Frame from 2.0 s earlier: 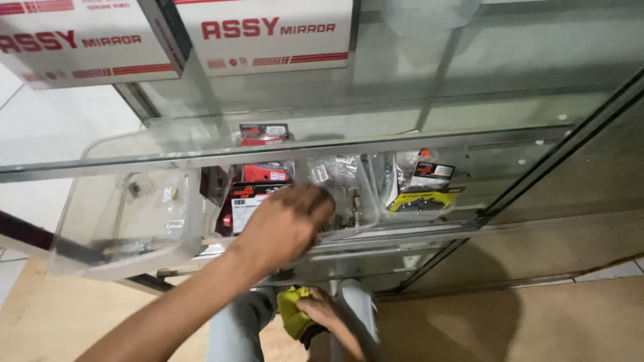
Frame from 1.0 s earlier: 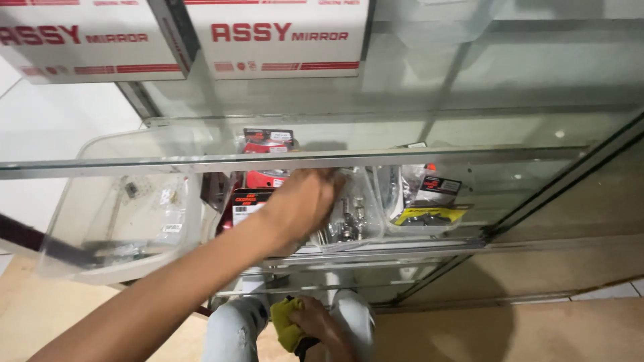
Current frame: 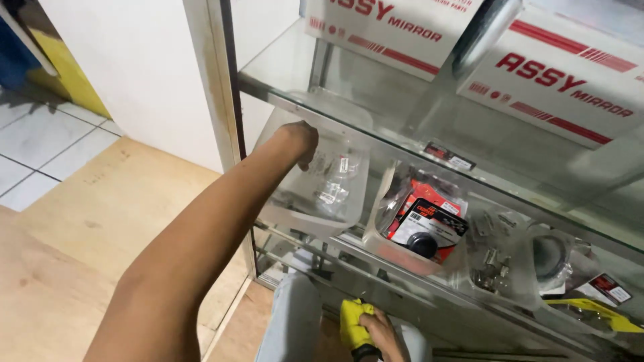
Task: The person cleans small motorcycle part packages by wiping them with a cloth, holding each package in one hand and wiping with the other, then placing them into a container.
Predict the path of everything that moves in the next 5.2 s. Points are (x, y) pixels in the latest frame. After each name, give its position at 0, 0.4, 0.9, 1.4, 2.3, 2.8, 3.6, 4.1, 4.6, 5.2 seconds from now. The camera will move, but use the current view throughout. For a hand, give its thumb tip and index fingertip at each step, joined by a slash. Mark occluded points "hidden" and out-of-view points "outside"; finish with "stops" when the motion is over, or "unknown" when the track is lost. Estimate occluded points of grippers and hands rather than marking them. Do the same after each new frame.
yellow and black cloth: (355, 325) (352, 320) (356, 319) (356, 319) (359, 304) (380, 299) (378, 293) (379, 292) (372, 294) (389, 293)
small clear plastic part packet: hidden hidden hidden (306, 189) (349, 273) (350, 275) (352, 283) (352, 290) (349, 296) (355, 289)
left hand: (305, 165)/(303, 156) (292, 189)/(293, 172) (292, 176)/(297, 167) (307, 194)/(311, 176) (342, 280)/(346, 272) (339, 281)/(349, 274) (340, 283)/(351, 281) (343, 290)/(354, 286) (347, 298)/(355, 290) (340, 288)/(352, 284)
right hand: (362, 316)/(374, 311) (360, 312)/(355, 307) (362, 313)/(355, 309) (363, 312)/(357, 310) (363, 311)/(371, 304) (385, 307)/(392, 295) (382, 309)/(378, 289) (382, 309)/(377, 288) (374, 312)/(372, 288) (392, 309)/(392, 289)

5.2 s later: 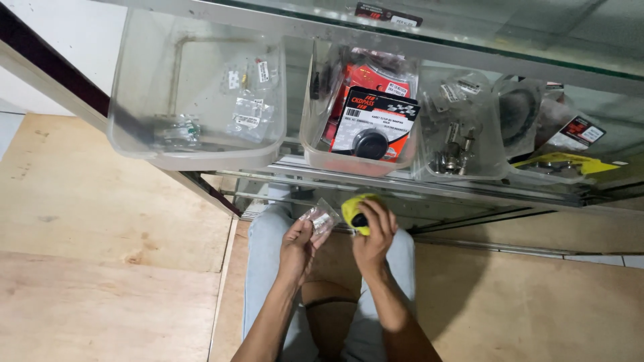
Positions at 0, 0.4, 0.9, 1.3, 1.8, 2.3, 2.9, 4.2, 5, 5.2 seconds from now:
yellow and black cloth: (356, 212) (341, 220) (326, 231) (334, 229) (346, 225) (351, 219) (356, 243) (323, 233) (355, 216) (330, 229)
left hand: (307, 222)/(319, 213) (308, 222)/(319, 215) (316, 233)/(320, 213) (318, 230)/(321, 212) (323, 235)/(326, 214) (315, 227)/(318, 210) (309, 224)/(315, 216) stops
right hand: (363, 226)/(357, 207) (347, 234)/(335, 220) (335, 242)/(323, 231) (340, 237)/(336, 227) (348, 236)/(346, 220) (354, 228)/(353, 213) (368, 244)/(360, 205) (332, 247)/(325, 237) (361, 227)/(355, 212) (340, 239)/(330, 230)

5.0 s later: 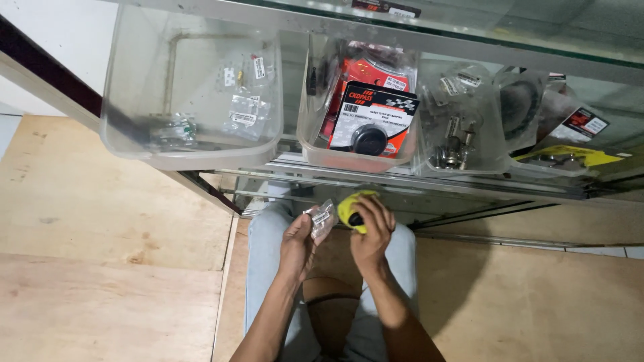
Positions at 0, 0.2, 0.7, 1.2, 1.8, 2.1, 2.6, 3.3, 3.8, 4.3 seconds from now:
yellow and black cloth: (354, 210) (329, 224) (330, 224) (348, 213) (329, 230) (319, 233) (322, 238) (346, 223) (349, 221) (361, 218)
left hand: (305, 216)/(319, 208) (306, 215)/(320, 208) (303, 216)/(317, 209) (300, 217)/(315, 207) (300, 217)/(315, 209) (303, 220)/(314, 212) (302, 219)/(317, 215) (305, 219)/(321, 218) (313, 232)/(314, 210) (312, 233)/(318, 213)
right hand: (360, 222)/(354, 206) (339, 234)/(328, 224) (342, 235)/(331, 225) (357, 227)/(348, 213) (339, 236)/(340, 225) (335, 243)/(323, 227) (326, 244)/(323, 234) (349, 226)/(348, 218) (350, 227)/(349, 218) (362, 222)/(362, 214)

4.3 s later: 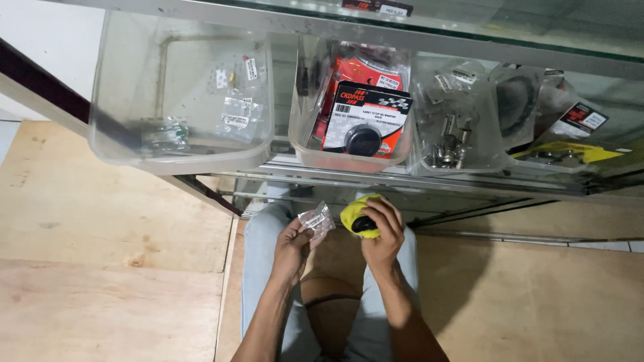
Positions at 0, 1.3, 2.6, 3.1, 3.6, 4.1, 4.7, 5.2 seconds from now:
yellow and black cloth: (360, 216) (340, 220) (325, 236) (330, 231) (341, 224) (346, 222) (350, 219) (356, 216)
small clear plastic part packet: (317, 220) (321, 234) (316, 209) (318, 212) (320, 221) (322, 230) (328, 232) (325, 225)
left hand: (312, 232)/(317, 212) (321, 242)/(330, 217) (317, 232)/(320, 206) (317, 233)/(322, 209) (321, 234)/(326, 211) (326, 238)/(333, 217) (325, 241)/(332, 217) (319, 238)/(326, 216)
right hand: (362, 220)/(361, 212) (343, 224)/(341, 215) (327, 240)/(329, 233) (332, 236)/(332, 230) (343, 228)/(343, 223) (345, 226)/(347, 221) (357, 224)/(355, 211) (362, 220)/(361, 209)

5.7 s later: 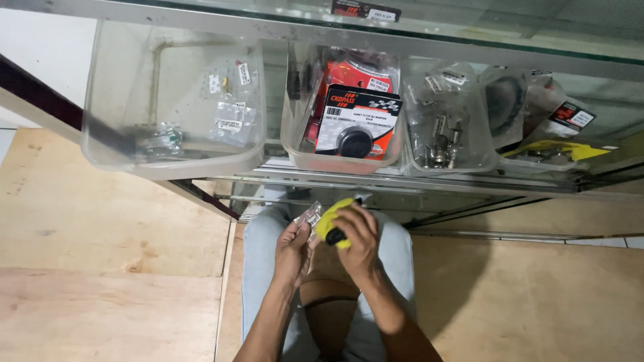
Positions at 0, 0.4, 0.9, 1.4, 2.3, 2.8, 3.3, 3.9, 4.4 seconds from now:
yellow and black cloth: (334, 223) (319, 239) (326, 235) (325, 239) (334, 236) (336, 236) (339, 229) (340, 225) (344, 218)
small clear plastic part packet: (310, 217) (311, 213) (316, 213) (316, 214) (315, 234) (315, 234) (315, 231) (313, 222) (316, 229)
left hand: (304, 223)/(313, 213) (305, 224)/(315, 214) (314, 234)/(320, 213) (315, 235)/(321, 212) (314, 247)/(327, 227) (315, 248)/(327, 227) (315, 245)/(324, 222) (311, 238)/(316, 214) (311, 241)/(318, 221)
right hand: (339, 229)/(336, 221) (323, 242)/(325, 237) (332, 237)/(331, 231) (330, 239)/(331, 234) (333, 243)/(335, 238) (341, 241)/(337, 235) (344, 235)/(340, 229) (343, 231)/(340, 220) (349, 224)/(346, 215)

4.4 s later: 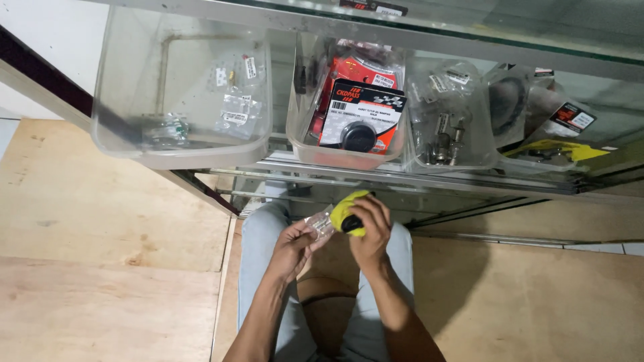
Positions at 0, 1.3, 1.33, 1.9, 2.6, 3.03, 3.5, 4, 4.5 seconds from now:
yellow and black cloth: (349, 213) (343, 247) (344, 247) (356, 225) (338, 229) (350, 218) (354, 214) (348, 218) (347, 219)
left hand: (315, 235)/(322, 216) (322, 230)/(322, 222) (323, 231)/(320, 218) (304, 219)/(313, 215) (310, 224)/(313, 222) (306, 223)/(313, 210) (310, 225)/(313, 209) stops
right hand: (353, 219)/(351, 210) (359, 245)/(337, 224) (358, 244)/(338, 225) (359, 234)/(354, 218) (343, 231)/(342, 224) (354, 228)/(351, 212) (359, 222)/(359, 200) (354, 223)/(352, 204) (355, 226)/(353, 206)

